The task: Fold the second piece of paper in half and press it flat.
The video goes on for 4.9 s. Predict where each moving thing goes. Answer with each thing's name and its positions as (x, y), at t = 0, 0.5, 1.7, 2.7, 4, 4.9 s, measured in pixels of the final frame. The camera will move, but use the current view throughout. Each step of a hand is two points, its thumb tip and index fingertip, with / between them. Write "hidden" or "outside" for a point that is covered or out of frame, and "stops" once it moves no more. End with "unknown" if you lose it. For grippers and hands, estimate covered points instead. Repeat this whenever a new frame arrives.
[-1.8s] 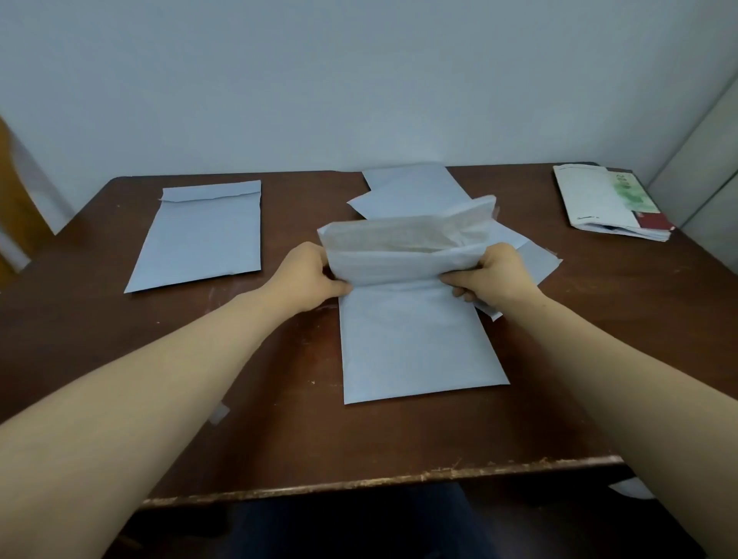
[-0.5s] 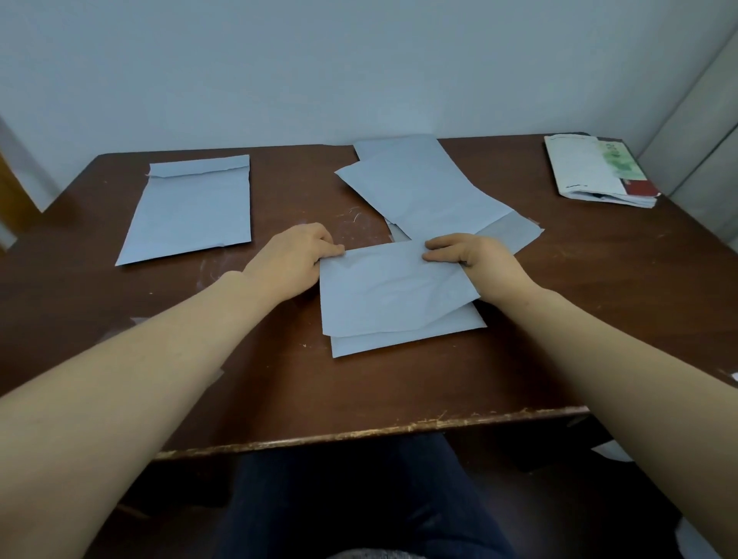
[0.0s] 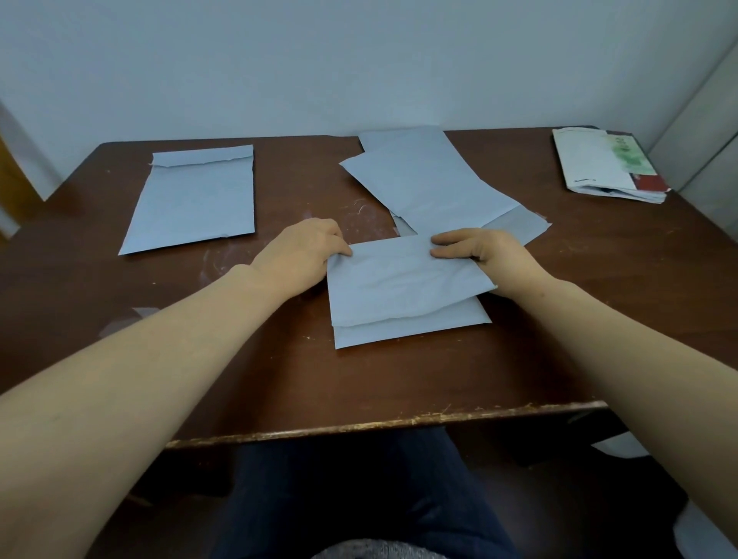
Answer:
left hand: (331, 248)/(352, 241) (323, 233)/(353, 233) (398, 261)/(389, 228) (388, 262)/(371, 230) (394, 264)/(379, 235) (389, 290)/(372, 249)
right hand: (454, 269)/(431, 250) (449, 276)/(428, 251) (394, 245)/(395, 234) (409, 255)/(426, 227) (404, 258)/(405, 234) (435, 281)/(438, 249)

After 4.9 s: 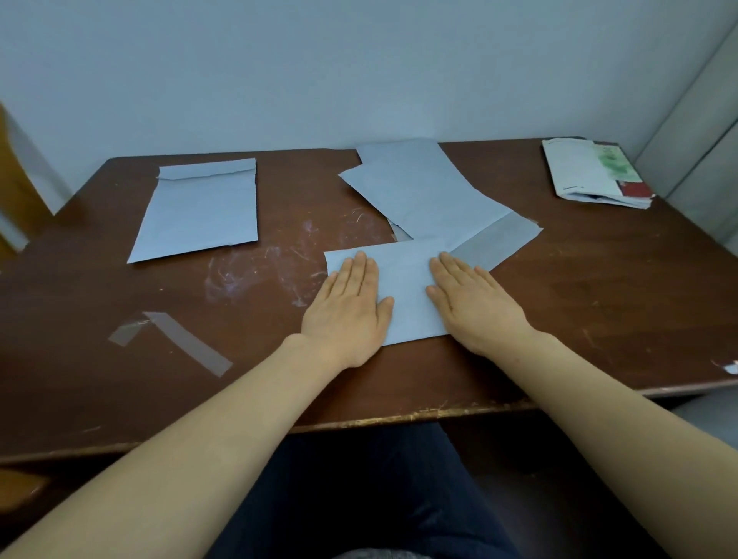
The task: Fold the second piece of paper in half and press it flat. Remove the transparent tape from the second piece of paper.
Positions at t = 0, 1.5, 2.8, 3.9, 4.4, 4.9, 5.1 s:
white paper mailer envelope: (404, 294) (393, 294) (399, 305) (396, 285) (390, 282) (386, 272) (386, 271)
transparent tape strip: hidden (388, 253) (436, 240) (403, 225) (378, 227) (248, 263) (224, 277)
left hand: (387, 292)/(370, 254) (338, 251)/(319, 273) (436, 246)/(430, 228) (364, 199)/(378, 205) (327, 230)/(336, 213) (241, 231)/(252, 225) (227, 231)/(226, 256)
right hand: (431, 283)/(433, 253) (432, 240)/(440, 239) (444, 257)/(447, 238) (448, 232)/(455, 229) (446, 225)/(449, 221) (441, 219)/(438, 217) (441, 222)/(439, 225)

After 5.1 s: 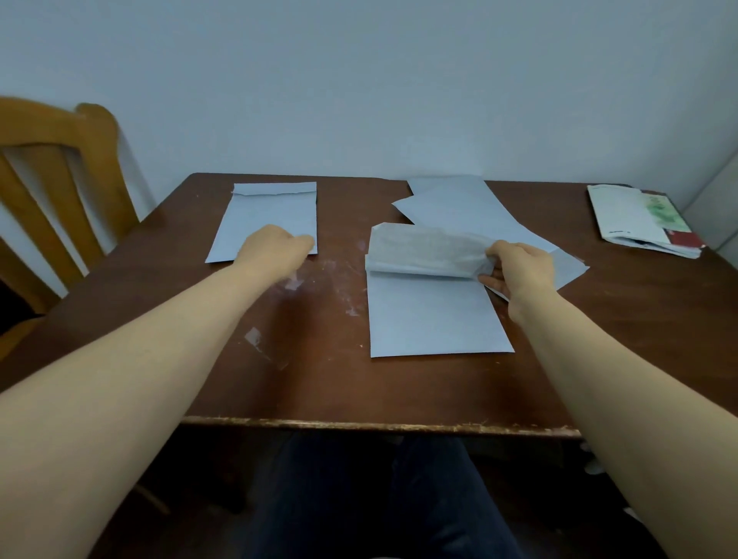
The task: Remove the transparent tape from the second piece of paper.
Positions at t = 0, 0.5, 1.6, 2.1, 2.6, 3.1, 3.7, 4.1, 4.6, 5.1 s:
white paper mailer envelope: (434, 293) (434, 303) (430, 268) (430, 272) (430, 272) (431, 273) (434, 271) (433, 276) (433, 274) (432, 282)
left hand: (300, 242)/(298, 264) (326, 251)/(335, 229) (388, 199)/(389, 189) (389, 206)/(390, 196) (381, 210)/(390, 203) (378, 216)/(389, 209) (386, 205)/(396, 201) (403, 228)/(398, 223) (427, 225)/(412, 212) (452, 230)/(442, 215)
right hand: (490, 252)/(489, 254) (495, 262)/(496, 261) (467, 187)/(473, 183) (464, 203)/(466, 194) (462, 210)/(460, 202) (467, 216)/(463, 207) (472, 223)/(462, 216) stops

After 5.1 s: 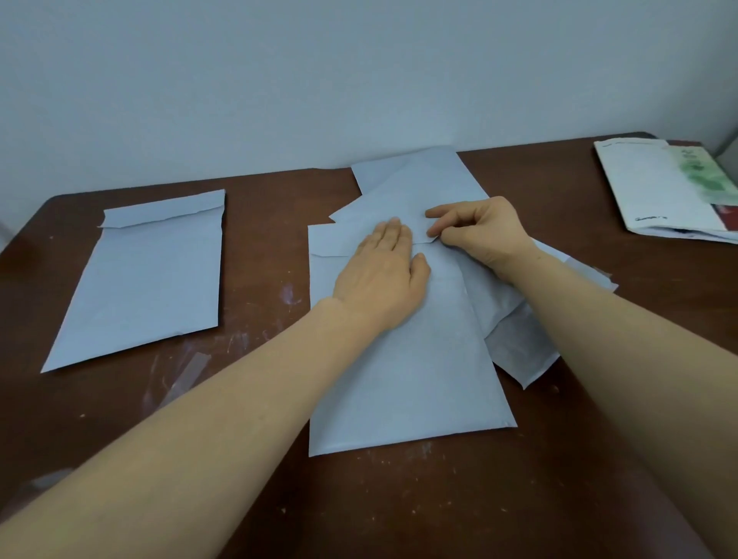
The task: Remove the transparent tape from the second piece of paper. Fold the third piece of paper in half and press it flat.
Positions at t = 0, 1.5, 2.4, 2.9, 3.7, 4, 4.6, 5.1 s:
white paper mailer envelope: (398, 328) (402, 315) (406, 319) (406, 319) (407, 282) (301, 230) (160, 240) (159, 254)
left hand: (415, 255)/(401, 226) (374, 259)/(356, 227) (365, 271)/(357, 244) (355, 270)/(341, 248) (354, 318)/(298, 288) (225, 264)/(225, 238) (80, 272)/(32, 239) (217, 252)/(206, 215)
right hand: (446, 238)/(429, 229) (450, 222)/(422, 223) (420, 253)/(416, 240) (440, 243)/(445, 251) (454, 249)/(449, 241) (344, 214)/(345, 210) (196, 247)/(214, 250) (344, 249)/(340, 234)

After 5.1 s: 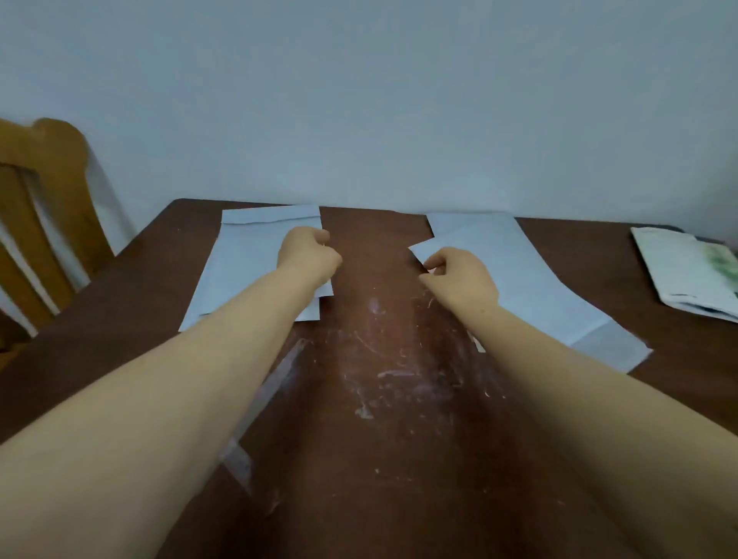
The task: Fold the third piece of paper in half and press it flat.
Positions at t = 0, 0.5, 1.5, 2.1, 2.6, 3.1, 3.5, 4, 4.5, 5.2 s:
white paper mailer envelope: (530, 294) (540, 290) (540, 338) (484, 325) (465, 364) (473, 388) (513, 365) (576, 373) (547, 362) (507, 401)
white paper mailer envelope: (450, 224) (450, 224) (474, 363) (518, 275) (543, 306) (614, 378) stops
left hand: (331, 262)/(322, 232) (410, 291)/(400, 266) (471, 312)/(465, 308) (423, 297)/(404, 285) (423, 325)/(394, 309) (479, 397)/(462, 344) (448, 306)/(465, 225) (567, 280)/(570, 264) (473, 296)/(463, 285) (425, 355)/(425, 335)
right hand: (428, 276)/(424, 265) (474, 294)/(479, 300) (530, 356)/(574, 329) (540, 307)/(526, 307) (554, 339)/(538, 321) (514, 385)/(565, 399) (560, 298)/(522, 292) (706, 203)/(635, 219) (571, 328)/(553, 308) (527, 361)/(522, 342)

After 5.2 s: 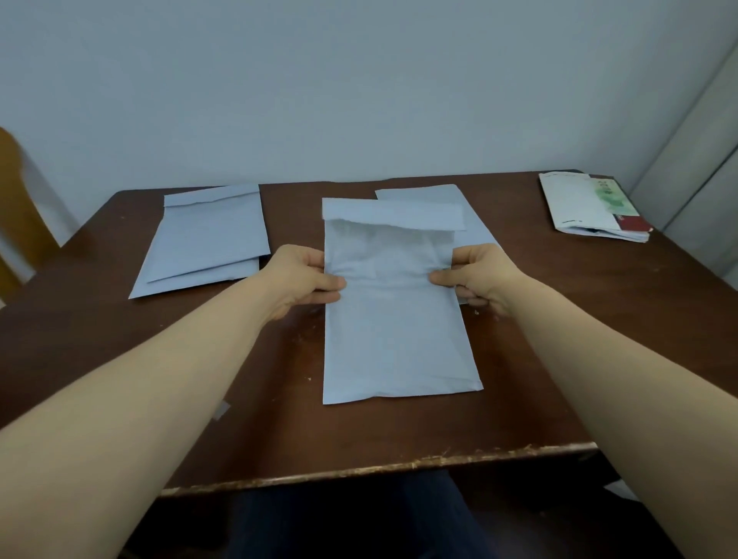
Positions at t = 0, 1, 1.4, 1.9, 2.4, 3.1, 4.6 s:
white paper mailer envelope: (394, 297) (399, 328) (399, 326) (390, 328) (383, 327) (383, 333) (400, 324)
left hand: (346, 286)/(346, 271) (347, 316)/(352, 298) (341, 321)/(361, 296) (325, 321)/(358, 303) (321, 320)/(345, 300) (365, 275)/(395, 263) (391, 328)/(399, 289)
right hand: (432, 281)/(430, 268) (444, 312)/(426, 289) (466, 310)/(428, 290) (451, 330)/(411, 309) (437, 338)/(398, 317) (438, 342)/(389, 323) (442, 275)/(436, 271)

